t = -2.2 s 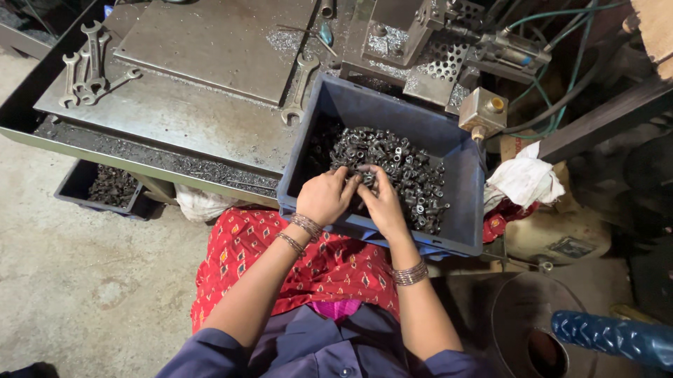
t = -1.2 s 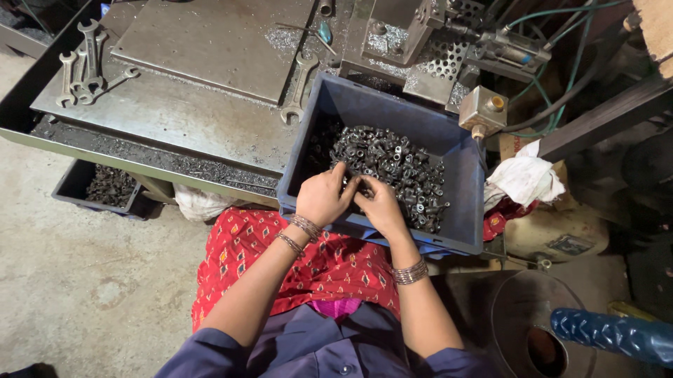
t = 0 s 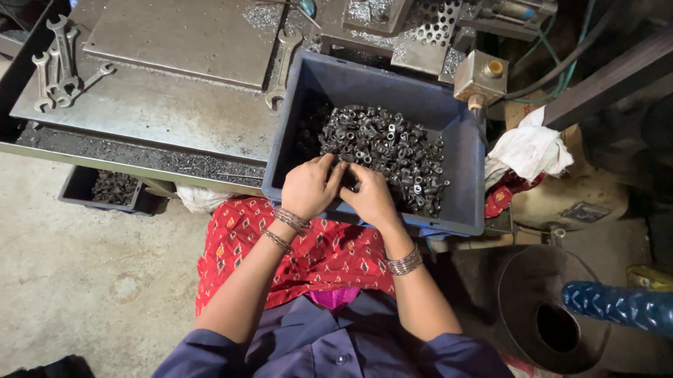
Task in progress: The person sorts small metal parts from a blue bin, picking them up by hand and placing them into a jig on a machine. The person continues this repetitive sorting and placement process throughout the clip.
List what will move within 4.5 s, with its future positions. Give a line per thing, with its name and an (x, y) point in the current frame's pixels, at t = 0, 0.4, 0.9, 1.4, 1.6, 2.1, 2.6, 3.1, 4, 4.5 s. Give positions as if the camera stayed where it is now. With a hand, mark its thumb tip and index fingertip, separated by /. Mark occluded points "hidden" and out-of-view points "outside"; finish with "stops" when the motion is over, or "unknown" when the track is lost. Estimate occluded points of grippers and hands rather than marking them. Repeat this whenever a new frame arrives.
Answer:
handful of small metal parts: (350, 182) (352, 181) (425, 58) (428, 17) (426, 19) (438, 13) (450, 7) hidden hidden hidden
left hand: (343, 166)/(330, 170) (345, 166)/(332, 171) (342, 166)/(331, 167) (347, 168)/(336, 171) (350, 167)/(338, 172) (351, 169)/(341, 171) (349, 170)/(337, 175) (349, 172)/(336, 175) (351, 167)/(338, 166) (334, 176)/(332, 126)
right hand: (338, 186)/(343, 172) (341, 186)/(342, 171) (436, 32)/(433, 39) outside outside (431, 56)/(430, 65) outside (478, 34)/(490, 11) (511, 87)/(506, 59) (357, 169)/(355, 145)

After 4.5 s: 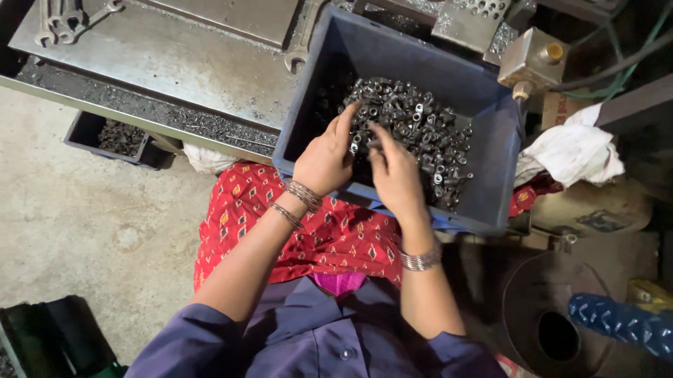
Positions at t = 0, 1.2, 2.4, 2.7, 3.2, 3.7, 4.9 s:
handful of small metal parts: hidden (377, 154) (382, 147) (381, 146) (379, 150) (380, 151) outside
left hand: (346, 154)/(352, 100) (360, 158)/(365, 119) (367, 150)/(363, 132) (365, 151)/(362, 130) (365, 152)/(359, 138) (365, 149)/(363, 132) (323, 85)/(320, 79)
right hand: (372, 150)/(374, 124) (367, 159)/(372, 144) (376, 148)/(377, 145) (375, 148)/(379, 144) (373, 150)/(379, 145) (374, 151)/(378, 146) outside

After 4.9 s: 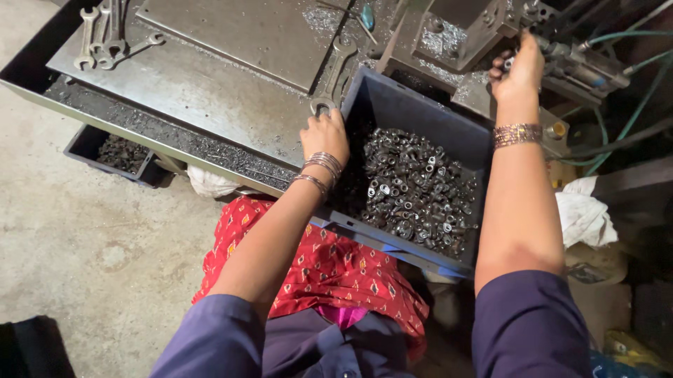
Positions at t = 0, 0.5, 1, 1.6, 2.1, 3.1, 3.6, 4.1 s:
handful of small metal parts: (507, 64) (505, 54) (504, 44) hidden hidden hidden hidden hidden
left hand: (335, 126)/(332, 120) (331, 133)/(325, 120) (330, 132)/(321, 123) (330, 129)/(319, 119) (336, 129)/(323, 117) (316, 155)/(303, 148) (303, 124)/(301, 140) (305, 140)/(301, 154)
right hand: (528, 17)/(513, 32) (493, 70)/(495, 84) (529, 14)/(513, 29) (505, 62)/(530, 36) (539, 146)/(533, 127) (437, 169)/(444, 154) (435, 150)/(438, 143) (437, 187)/(439, 181)

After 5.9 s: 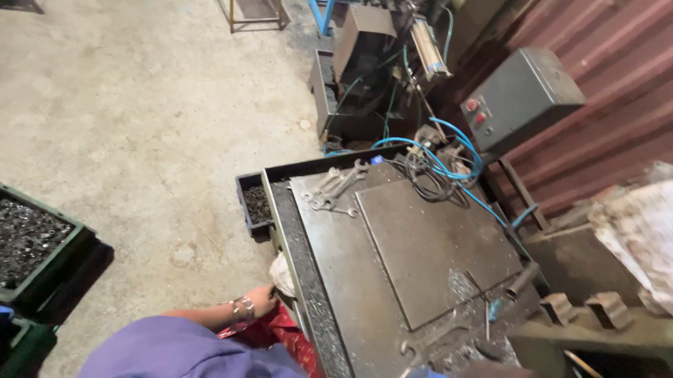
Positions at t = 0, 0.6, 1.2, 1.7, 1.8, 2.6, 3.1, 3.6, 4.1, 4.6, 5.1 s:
red patterned cloth: (279, 334) (292, 260) (359, 298) (386, 283) (397, 279) hidden hidden hidden hidden hidden hidden
metal stool with grey top: (256, 11) (256, 11) (256, 11) (256, 11) (256, 11) (256, 11) (256, 11) (256, 11) (256, 11) outside outside
left hand: (283, 295)/(282, 288) (368, 309)/(375, 301) (194, 275)/(191, 264) outside outside (64, 217)/(57, 228) (69, 130)/(67, 141) outside (116, 9)/(114, 20) outside outside
right hand: (398, 358)/(417, 343) (351, 317)/(368, 287) (380, 297)/(393, 256) (363, 292)/(375, 263) (363, 286)/(377, 260) (319, 176)/(328, 165) (183, 38)/(177, 32) (252, 52)/(258, 50) outside outside outside

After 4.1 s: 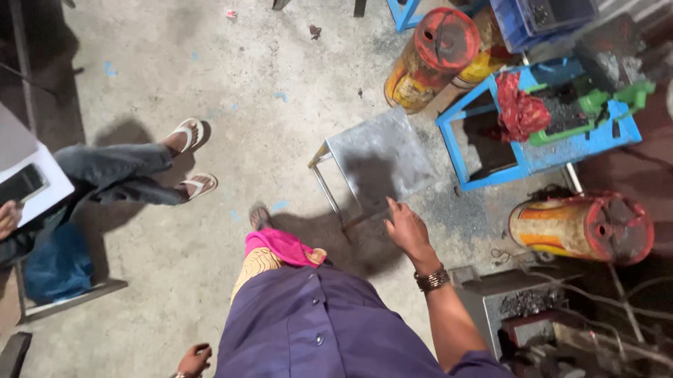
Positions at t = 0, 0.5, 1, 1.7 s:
metal stool with grey top: (376, 168) (384, 179) (381, 159) (381, 159)
left hand: (226, 329)/(222, 327) (159, 125)/(153, 126) (218, 112)/(217, 112) (285, 22)/(285, 26)
right hand: (386, 224)/(389, 201) (347, 219)/(355, 213) (351, 162)/(359, 156) (440, 68)/(447, 69)

